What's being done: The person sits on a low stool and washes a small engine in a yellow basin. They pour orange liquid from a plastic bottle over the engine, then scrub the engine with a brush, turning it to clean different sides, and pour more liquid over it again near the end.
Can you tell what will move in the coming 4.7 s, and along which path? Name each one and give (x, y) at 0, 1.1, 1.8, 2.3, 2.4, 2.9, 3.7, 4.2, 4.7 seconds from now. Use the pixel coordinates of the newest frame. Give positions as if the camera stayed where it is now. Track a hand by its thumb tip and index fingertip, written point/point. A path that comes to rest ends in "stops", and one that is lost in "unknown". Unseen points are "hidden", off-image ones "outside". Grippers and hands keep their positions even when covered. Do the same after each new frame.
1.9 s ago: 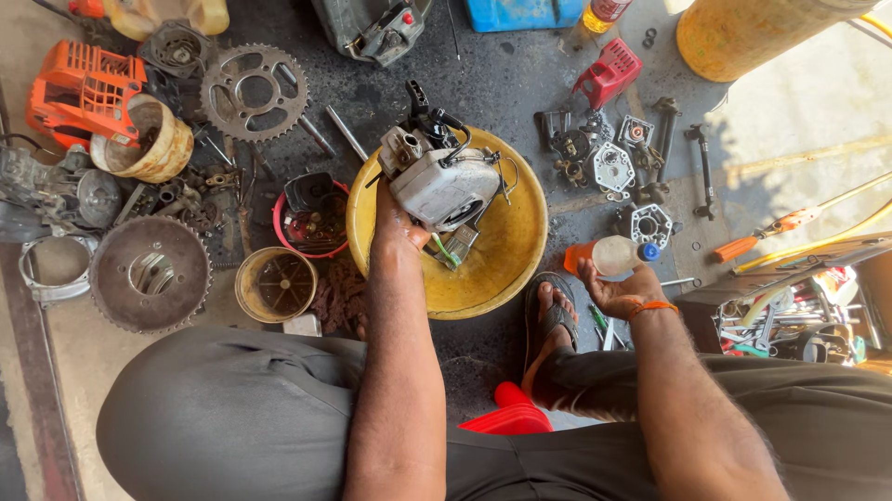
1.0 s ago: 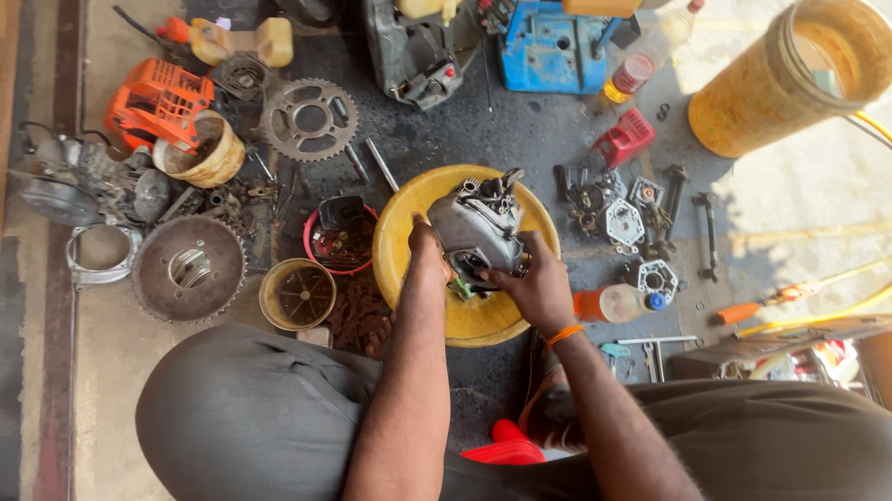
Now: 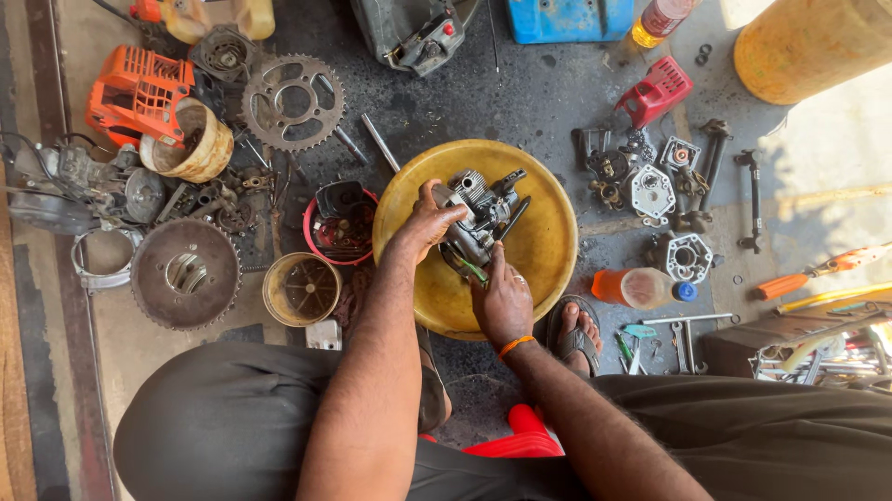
small metal engine: (475, 217) (472, 233) (456, 205) (463, 224) (465, 223) (458, 214) (483, 222) (504, 226) (491, 230)
green toothbrush: (474, 271) hidden (449, 281) (530, 269) (517, 259) (517, 245) (514, 246) (516, 242) (508, 237)
left hand: (469, 208)/(438, 176) (446, 229)/(435, 190) (433, 196)/(413, 174) (442, 214)/(427, 172) (443, 215)/(429, 175) (436, 211)/(419, 174) (468, 190)/(448, 176) (497, 174)/(466, 182) (483, 185)/(480, 194)
right hand: (469, 279)/(502, 242) (512, 273)/(508, 267) (476, 281)/(476, 282) (516, 255)/(521, 233) (503, 247)/(512, 240) (521, 256)/(517, 264) (522, 263)/(515, 280) (527, 259)/(519, 290) (512, 245)/(513, 268)

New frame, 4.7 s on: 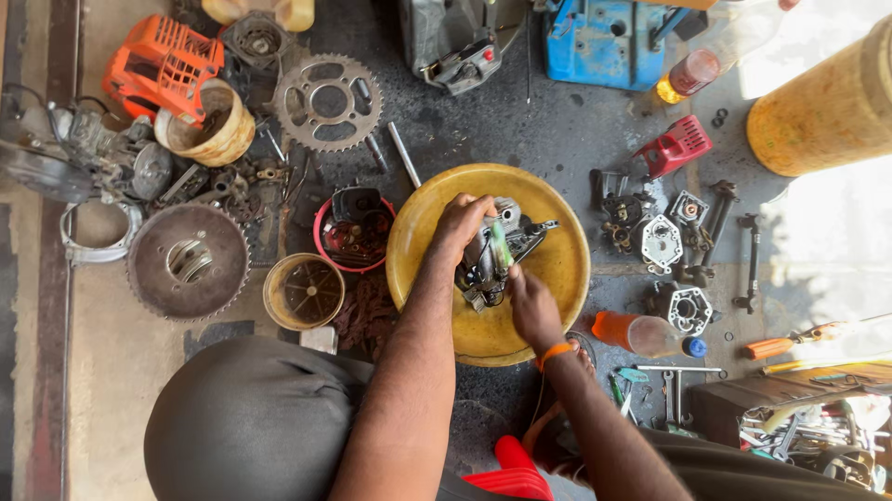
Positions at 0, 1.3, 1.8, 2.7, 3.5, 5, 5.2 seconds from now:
green toothbrush: (506, 257) (499, 280) (505, 265) (496, 296) (496, 297) (494, 304) (516, 286)
left hand: (492, 204)/(487, 212) (484, 211)/(479, 212) (491, 217)/(491, 219) (475, 212)/(475, 219) (501, 209)/(489, 195) (511, 219)/(456, 214) (504, 216)/(451, 219)
right hand: (513, 268)/(509, 290) (514, 297)/(519, 304) (513, 283)/(512, 313) (509, 313)/(512, 342) (508, 312)/(498, 349) (515, 313)/(521, 322) (525, 301)/(533, 305)

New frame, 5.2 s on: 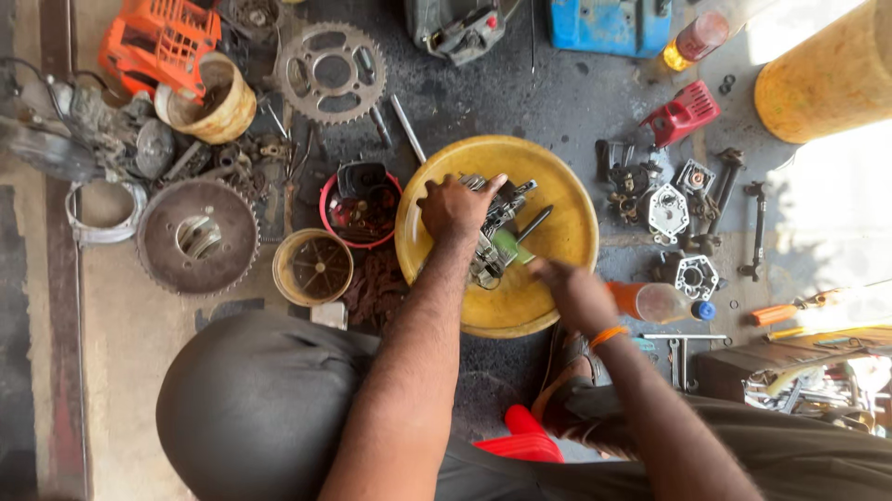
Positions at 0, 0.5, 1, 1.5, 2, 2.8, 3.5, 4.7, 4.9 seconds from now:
small metal engine: (489, 224) (492, 221) (489, 218) (482, 214) (471, 216) (496, 218) (499, 215) (492, 212) (486, 211)
green toothbrush: (520, 253) (521, 234) (546, 237) (516, 264) (505, 253) (521, 255) (519, 251) (498, 248) (510, 251)
left hand: (506, 183)/(452, 189) (504, 175)/(453, 205) (486, 166)/(463, 208) (472, 167)/(443, 210) (442, 187)/(417, 226) (479, 194)/(445, 221) (485, 189)/(453, 215) (469, 174)/(439, 204) (461, 174)/(431, 209)
right hand: (530, 267)/(537, 272) (529, 240)/(538, 242) (555, 253)/(548, 264) (520, 280)/(518, 292) (508, 265)/(497, 278) (516, 260)/(514, 269) (511, 259)/(505, 267) (506, 267)/(497, 278) (504, 267)/(493, 280)

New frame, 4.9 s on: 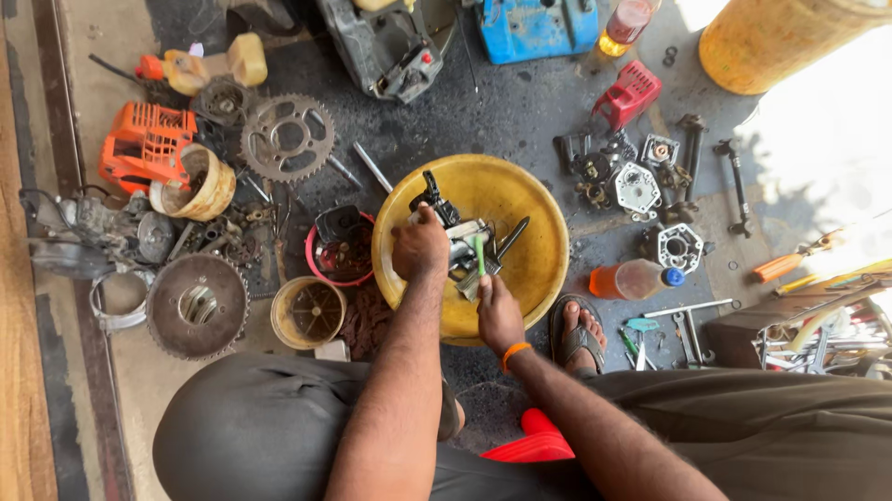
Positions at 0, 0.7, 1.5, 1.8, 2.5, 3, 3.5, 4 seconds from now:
green toothbrush: (481, 262) (460, 270) (483, 252) (476, 262) (512, 242) (514, 212) (515, 184) (490, 258)
left hand: (420, 202)/(404, 239) (420, 203)/(406, 239) (424, 199)/(407, 231) (429, 197)/(409, 232) (441, 200)/(409, 215) (455, 208)/(416, 204) (459, 216)/(437, 209) (459, 200)/(414, 205)
right hand: (476, 278)/(473, 292) (462, 277)/(455, 291) (472, 278)/(467, 284) (472, 274)/(467, 290) (530, 271)/(547, 280) (472, 358)/(486, 333) (519, 213)/(529, 223) (503, 273)/(505, 274)

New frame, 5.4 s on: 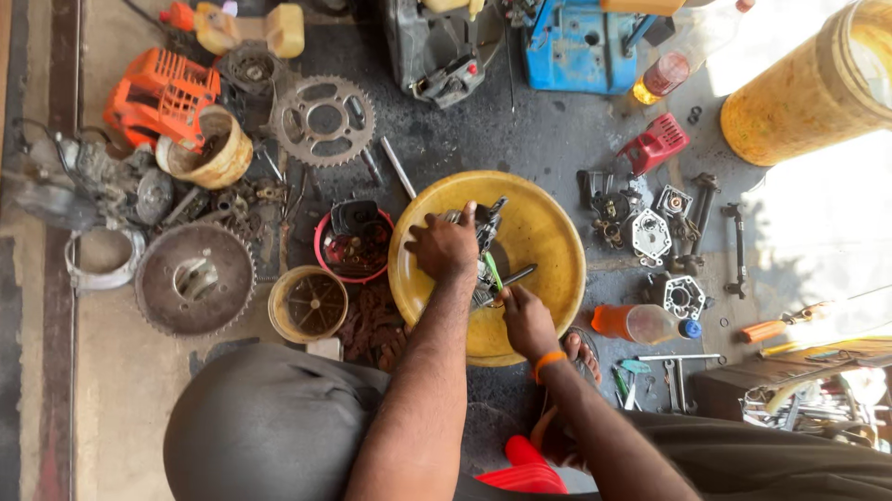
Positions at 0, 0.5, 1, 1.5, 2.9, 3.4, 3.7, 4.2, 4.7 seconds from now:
small metal engine: (478, 250) (479, 252) (472, 251) (476, 252) (473, 264) stops
green toothbrush: (496, 277) (493, 287) (490, 295) (488, 296) (471, 298) (479, 291) (509, 280) (497, 290) (486, 300)
left hand: (473, 205)/(429, 226) (486, 209)/(435, 209) (473, 208)/(427, 221) (482, 209)/(435, 218) (484, 227)/(446, 220) (484, 224)/(441, 213) (479, 225)/(442, 213) (474, 222)/(436, 212) (483, 226)/(440, 218)
right hand: (505, 296)/(504, 306) (508, 305)/(509, 308) (499, 305)/(500, 314) (501, 308)/(504, 316) (477, 307)/(474, 330) (490, 302)/(494, 312) (526, 294)/(531, 288) (507, 299)/(511, 295) (500, 308)/(490, 328)

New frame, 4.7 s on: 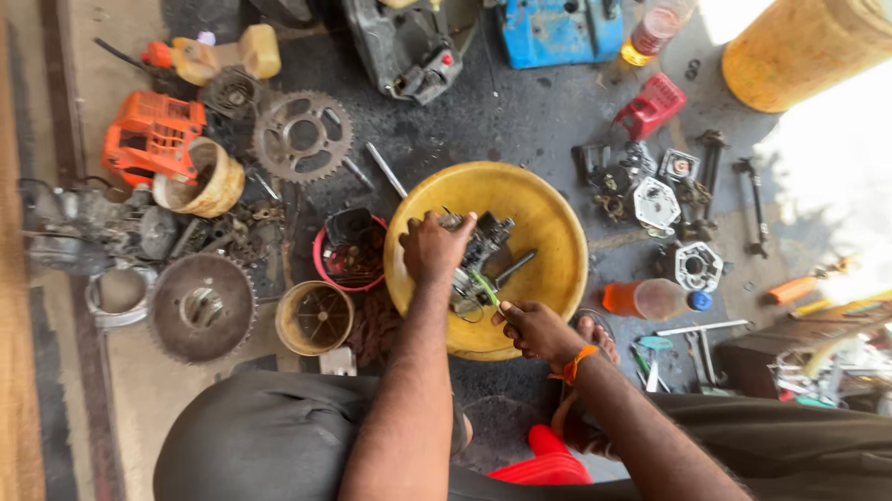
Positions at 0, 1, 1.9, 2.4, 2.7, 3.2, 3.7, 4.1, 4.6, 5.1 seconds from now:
small metal engine: (472, 256) (472, 265) (454, 258) (456, 259) (456, 260) (462, 257) (471, 251) (475, 248) (469, 259) (471, 259)
green toothbrush: (489, 292) (501, 296) (493, 260) (506, 235) (508, 247) (493, 285) stops
black-handled paintbrush: (505, 276) (505, 276) (505, 276) (505, 276) (519, 269) (546, 257) (495, 275) (484, 287) (481, 293) (485, 296)
left hand: (475, 218)/(432, 216) (473, 230)/(435, 231) (454, 215)/(427, 223) (461, 220)/(428, 218) (451, 218)/(419, 222) (464, 218)/(425, 218) (470, 215)/(432, 213) (483, 215)/(439, 207) (472, 230)/(431, 221) (481, 230)/(435, 216)
right hand: (503, 299)/(496, 320) (511, 306)/(518, 314) (486, 285)/(493, 283) (497, 250)/(509, 240) (513, 258)/(527, 246) (532, 261)/(530, 246) (475, 284)/(467, 265) (476, 291)/(468, 277) (473, 302)/(462, 282) (479, 301)/(471, 287)

